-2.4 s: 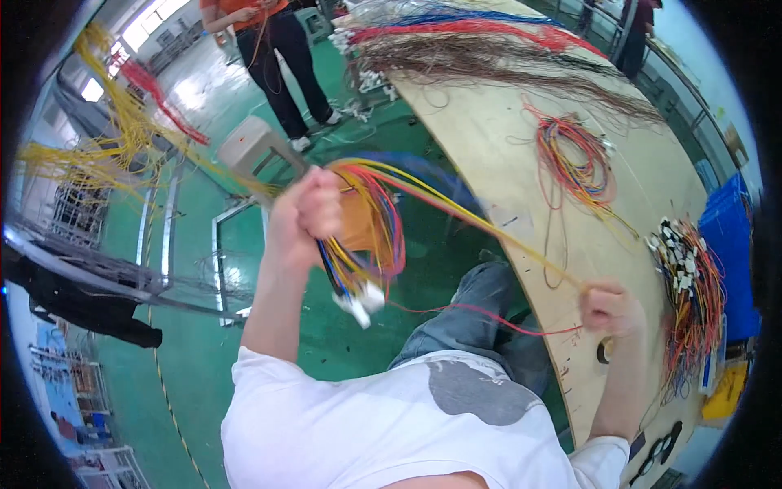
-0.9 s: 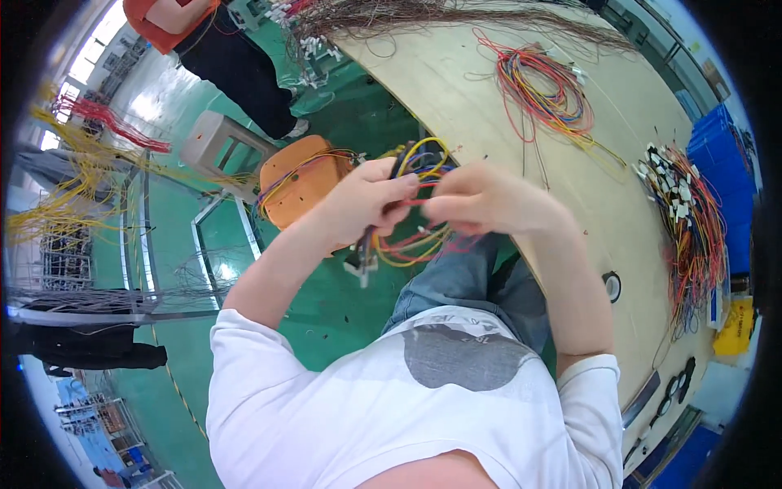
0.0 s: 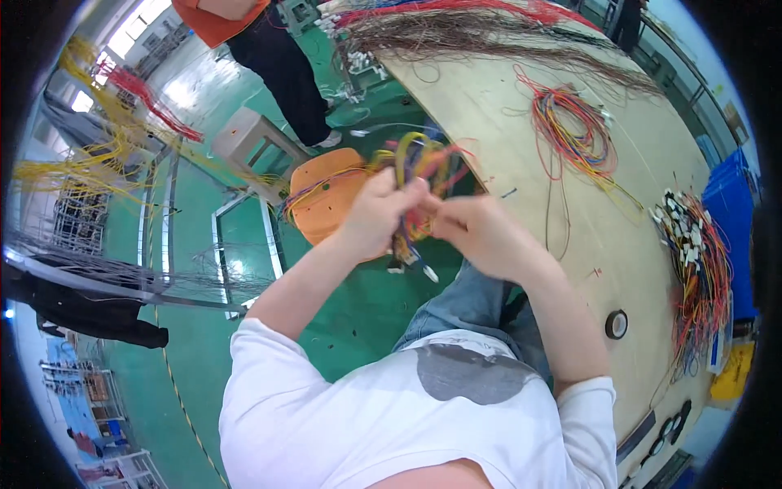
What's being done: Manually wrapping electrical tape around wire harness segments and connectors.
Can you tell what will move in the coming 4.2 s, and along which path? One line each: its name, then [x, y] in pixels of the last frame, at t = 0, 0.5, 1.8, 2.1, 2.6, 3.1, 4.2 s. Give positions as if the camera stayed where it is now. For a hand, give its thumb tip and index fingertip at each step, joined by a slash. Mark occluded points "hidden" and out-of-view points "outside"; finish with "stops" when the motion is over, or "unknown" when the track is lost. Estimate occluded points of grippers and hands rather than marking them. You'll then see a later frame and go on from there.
coiled multicolored wire harness: [415, 189] [514, 294] [516, 218] [517, 209] [536, 235] [518, 310] [725, 171]
left hand: [420, 178]/[432, 176] [483, 350]/[486, 322] [513, 236]/[508, 210] [517, 244]/[520, 221] [537, 285]/[535, 250] [532, 287]/[519, 278] [725, 224]/[717, 209]
right hand: [444, 230]/[448, 229] [507, 280]/[513, 289] [516, 257]/[528, 259] [527, 239]/[536, 240] [558, 252]/[558, 240] [579, 235]/[571, 239] [606, 389]/[622, 388]

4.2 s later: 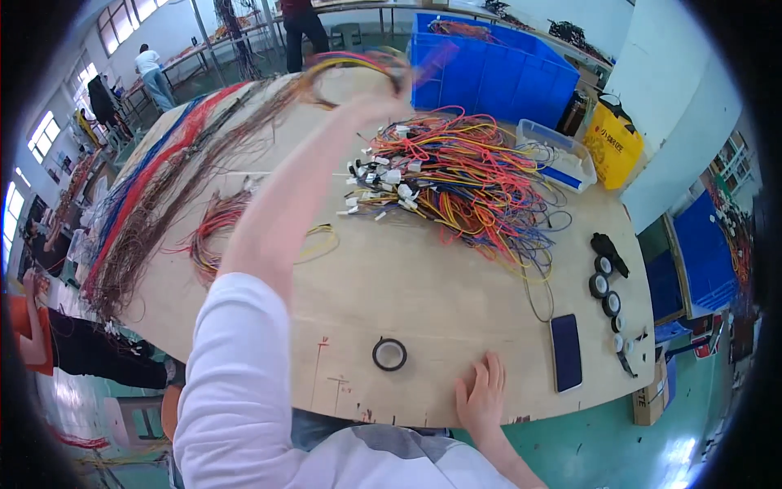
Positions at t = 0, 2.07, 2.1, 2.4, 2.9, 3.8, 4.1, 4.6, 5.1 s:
large bunch of wire harnesses with white connectors: [455, 177] [449, 143] [456, 142] [592, 25] [513, 19] [464, 21] [464, 21] hidden hidden
loose multicolored wire harness with white connectors: [180, 412] [180, 412] [180, 412] [180, 412] [180, 412] [180, 412] [180, 412] [188, 414] [192, 485]
left hand: [410, 116]/[392, 117] [451, 120]/[443, 131] [457, 121]/[449, 132] [591, 11]/[604, 40] [494, 21]/[482, 17] [307, 251]/[290, 231] [215, 396]/[213, 397] [191, 406]/[186, 402] [188, 477]/[197, 487]
right hand: [463, 384]/[479, 365] [502, 177]/[478, 173] [514, 181]/[492, 177] [698, 103]/[682, 120] outside [427, 73]/[406, 90] unknown

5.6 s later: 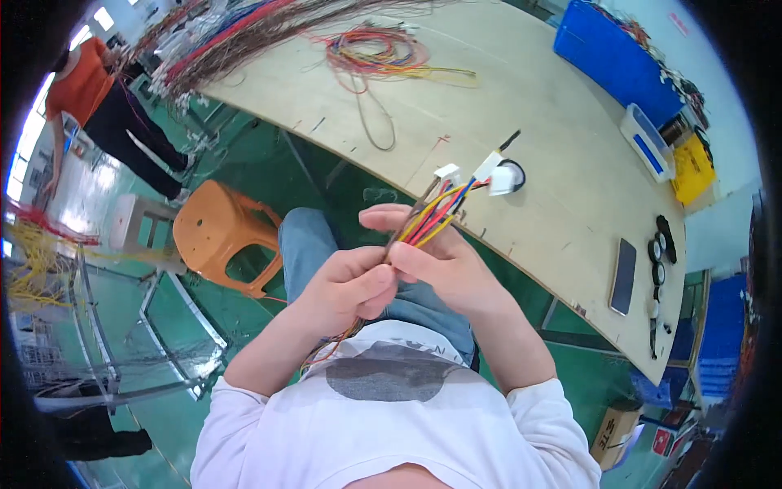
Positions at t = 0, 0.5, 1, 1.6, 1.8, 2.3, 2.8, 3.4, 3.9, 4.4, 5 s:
loose multicolored wire harness with white connectors: [403, 244] [404, 286] [343, 252] [425, 215] [464, 188] [426, 202] [379, 252] [307, 262] [352, 237] [341, 229] [330, 248]
left hand: [386, 268]/[402, 278] [382, 327]/[391, 330] [352, 248]/[360, 257] [401, 216]/[407, 208] [461, 203]/[467, 195] [397, 177]/[400, 167] [359, 304]/[353, 277] [299, 314]/[320, 315] [363, 255]/[375, 267] [358, 250]/[370, 259] [340, 236]/[349, 244]
right hand: [400, 248]/[382, 220] [480, 173]/[450, 180] [436, 265]/[413, 243] [469, 192]/[465, 174] [492, 189]/[499, 168] [476, 207]/[471, 174] [438, 209]/[433, 189] [299, 247]/[301, 248] [420, 176]/[403, 172] [376, 205]/[379, 197] [371, 235]/[356, 209]

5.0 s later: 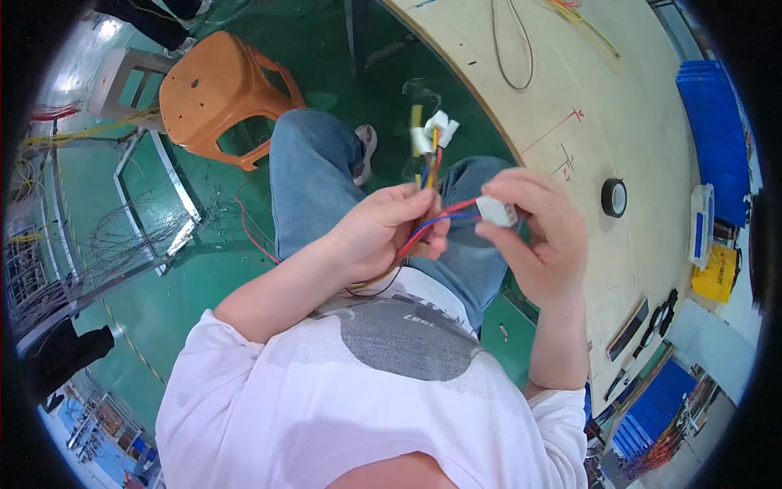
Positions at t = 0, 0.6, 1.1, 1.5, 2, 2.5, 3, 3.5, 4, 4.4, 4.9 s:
loose multicolored wire harness with white connectors: [422, 220] [480, 204] [581, 187] [591, 184] [586, 183] [578, 187] [577, 189] [582, 189] [560, 206] [562, 220] [564, 222]
black electrical tape roll: [613, 197] [613, 197] [613, 197] [593, 215] [601, 235] [575, 246] [573, 246] [567, 245] [575, 233] [588, 235] [582, 251]
left hand: [427, 187]/[435, 203] [404, 161]/[400, 152] [569, 207]/[573, 198] [587, 193]/[584, 186] [577, 194]/[580, 188] [568, 186]/[565, 181] [566, 185]/[564, 180] [573, 180]/[571, 177] [586, 177]/[578, 181] [591, 188]/[580, 188] [560, 230]/[580, 198]
right hand: [490, 226]/[497, 190] [563, 182]/[579, 179] [618, 202]/[634, 201] [599, 241]/[614, 229] [594, 233]/[604, 210] [579, 209]/[571, 224] [578, 207]/[570, 222] [579, 207]/[573, 222] [593, 207]/[584, 206] [603, 198]/[592, 193] [598, 207]/[589, 206]

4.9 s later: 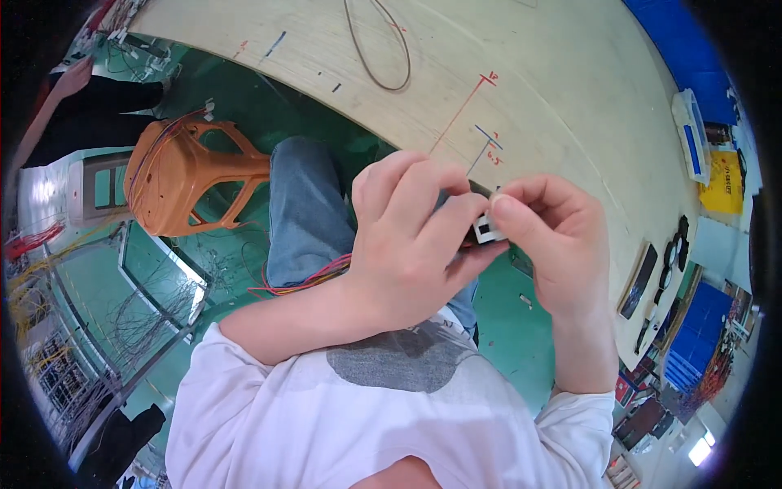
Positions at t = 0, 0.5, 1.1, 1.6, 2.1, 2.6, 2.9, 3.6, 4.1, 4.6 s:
loose multicolored wire harness with white connectors: [470, 238] [319, 286] [358, 266] [360, 259] [322, 255] [318, 250] [320, 266] [409, 297] [395, 286] [462, 290]
black electrical tape roll: [513, 257] [480, 254] [436, 251] [436, 248] [441, 243] [446, 238] [449, 235] [448, 195] [419, 166] [376, 388]
left hand: [477, 243]/[482, 205] [458, 307]/[474, 295] [450, 296]/[458, 296] [445, 294]/[456, 287] [451, 305]/[459, 291] [459, 266]/[461, 237] [469, 269]/[466, 210] [475, 229]/[489, 242] [529, 330]/[490, 212] [417, 420]/[413, 350]
right hand: [508, 209]/[502, 207] [509, 282]/[492, 246] [495, 279]/[490, 250] [497, 269]/[495, 242] [502, 254]/[495, 238] [477, 241]/[484, 223] [473, 234]/[485, 214] [476, 298]/[495, 273] [476, 299]/[491, 270] [483, 290]/[479, 257]

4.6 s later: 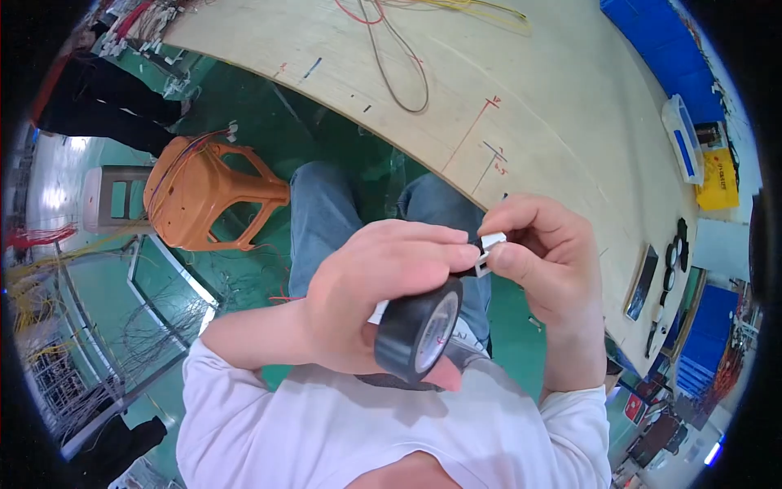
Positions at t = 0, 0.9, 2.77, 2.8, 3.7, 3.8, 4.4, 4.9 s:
loose multicolored wire harness with white connectors: [483, 257] [356, 258] [435, 251] [437, 248] [423, 304] [421, 285] [431, 257] [324, 345]
black electrical tape roll: [419, 330] hidden [450, 214] [451, 207] [436, 240] [422, 234] [397, 193] [381, 219]
left hand: [449, 385]/[458, 264] [458, 291]/[477, 261] [462, 260]/[446, 203] [463, 254]/[445, 186] [436, 236]/[467, 262] [433, 239]/[451, 264] [423, 246]/[384, 178] [414, 357]/[430, 305]
right hand: [500, 255]/[494, 229] [472, 201]/[468, 197] [492, 240]/[488, 221] [491, 237]/[488, 220] [467, 275]/[465, 262] [459, 282]/[461, 271] [451, 230]/[456, 234] [461, 219]/[477, 226]

